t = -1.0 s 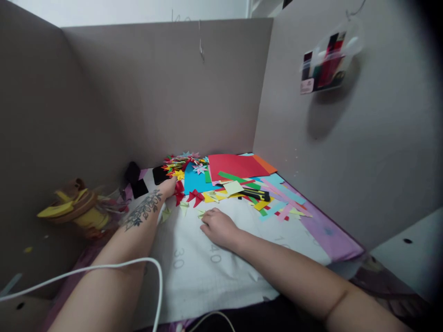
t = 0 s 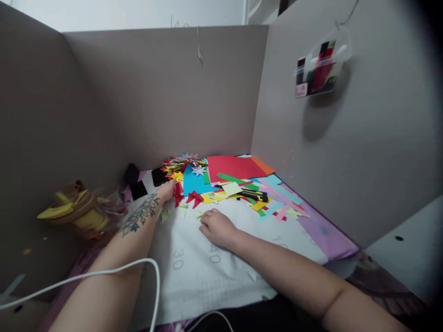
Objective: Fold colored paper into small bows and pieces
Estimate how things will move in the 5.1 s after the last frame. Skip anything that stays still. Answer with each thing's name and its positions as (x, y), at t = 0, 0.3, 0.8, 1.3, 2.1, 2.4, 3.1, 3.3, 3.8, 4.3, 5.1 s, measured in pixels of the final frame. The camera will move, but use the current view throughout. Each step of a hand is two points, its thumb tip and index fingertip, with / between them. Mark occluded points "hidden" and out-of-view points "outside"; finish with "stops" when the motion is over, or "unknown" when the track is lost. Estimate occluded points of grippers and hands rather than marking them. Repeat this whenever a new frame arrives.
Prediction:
small red paper square: (177, 189) (177, 188) (176, 193) (194, 217) (192, 219) (193, 222) (183, 210) (183, 210) (186, 218) (184, 221) (187, 227)
left hand: (174, 192)/(175, 182) (174, 192)/(176, 183) (173, 193)/(171, 188) (187, 221)/(192, 219) (196, 223)/(194, 225) (195, 224)/(194, 226) (183, 218)/(176, 209) (183, 216)/(178, 208) (183, 223)/(182, 216) (185, 227)/(186, 222) (188, 228)/(188, 220)
right hand: (201, 226)/(203, 228) (201, 226)/(203, 228) (203, 215)/(203, 217) (203, 216)/(201, 214) (197, 230)/(195, 224) (199, 226)/(197, 222) unknown

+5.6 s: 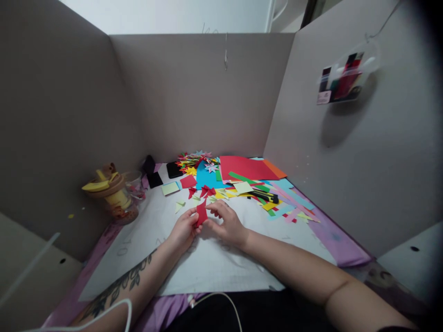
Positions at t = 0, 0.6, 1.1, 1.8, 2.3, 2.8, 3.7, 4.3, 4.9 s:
small red paper square: (201, 213) (204, 213) (203, 209) (203, 208) (209, 210) (210, 203) (208, 207) stops
left hand: (202, 215)/(203, 210) (202, 213)/(201, 208) (203, 213)/(200, 207) (200, 214)/(196, 207) (208, 216)/(203, 208) (209, 220)/(208, 207) (205, 213)/(202, 219) stops
right hand: (207, 221)/(205, 210) (213, 215)/(211, 202) (215, 208)/(206, 211) (211, 185)/(201, 179) (220, 213)/(213, 210) (219, 208)/(217, 207) (217, 208)/(221, 208) stops

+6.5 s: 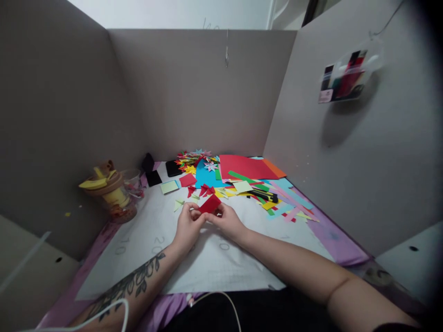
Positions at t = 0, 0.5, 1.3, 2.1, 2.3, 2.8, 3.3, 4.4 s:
small red paper square: (210, 206) (208, 205) (210, 210) (211, 210) (215, 206) (211, 221) (210, 219) (207, 218)
left hand: (208, 213)/(198, 209) (208, 213)/(198, 209) (208, 217)/(201, 209) (209, 215)/(208, 208) (215, 246)/(220, 234) (188, 251)/(185, 242) (201, 230)/(207, 212) (203, 237)/(213, 230)
right hand: (206, 215)/(207, 208) (222, 195)/(226, 202) (218, 208)/(215, 206) (216, 217)/(216, 220) (220, 213)/(219, 215) (217, 227)/(217, 229) (216, 226)/(214, 228) (215, 218)/(215, 220)

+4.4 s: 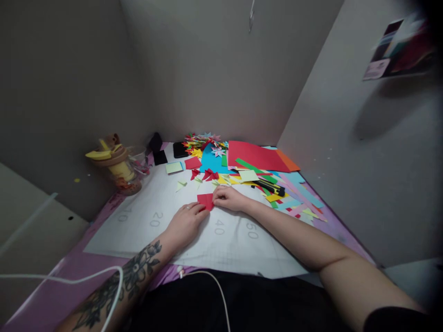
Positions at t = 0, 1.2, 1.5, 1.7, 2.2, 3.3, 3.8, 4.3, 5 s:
left hand: (200, 218)/(210, 213) (203, 219)/(210, 213) (204, 219)/(210, 213) (204, 218)/(210, 214) (194, 213)/(204, 207) (200, 202)/(200, 207) (201, 203)/(201, 206) (199, 202)/(199, 203) (194, 203)/(199, 202)
right hand: (213, 202)/(214, 204) (210, 200)/(212, 203) (210, 202)/(211, 200) (214, 199)/(216, 193) (217, 208)/(208, 210) (216, 212)/(207, 213) (214, 213)/(204, 212) (213, 213)/(203, 212) (217, 215)/(210, 214)

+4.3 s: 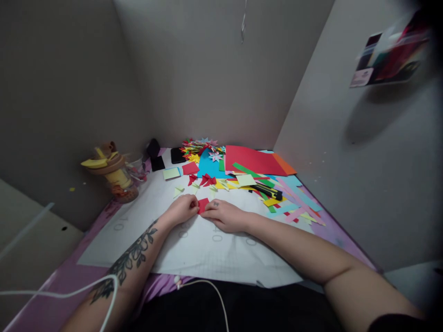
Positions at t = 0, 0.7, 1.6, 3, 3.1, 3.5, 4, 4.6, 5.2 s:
left hand: (196, 209)/(197, 209) (191, 209)/(196, 208) (203, 208)/(200, 204) (200, 221)/(209, 221) (199, 222)/(210, 222) (200, 222)/(210, 221) (200, 226)/(208, 226) (202, 224)/(210, 225) (200, 225)/(206, 226)
right hand: (210, 220)/(200, 218) (215, 221)/(208, 220) (210, 202)/(204, 192) (212, 212)/(208, 215) (212, 211)/(209, 213) (212, 214)/(211, 216) (210, 208)/(211, 211) stops

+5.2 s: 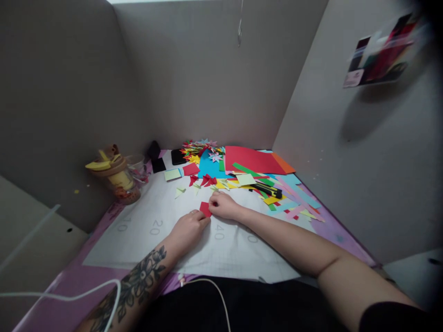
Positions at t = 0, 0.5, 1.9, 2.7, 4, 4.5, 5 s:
left hand: (203, 225)/(208, 225) (204, 227)/(206, 227) (197, 223)/(199, 223) (199, 212)/(209, 198) (206, 208)/(204, 210) stops
right hand: (211, 207)/(212, 209) (214, 203)/(217, 199) (218, 215)/(208, 216) (219, 215)/(208, 216) (216, 220)/(208, 222) stops

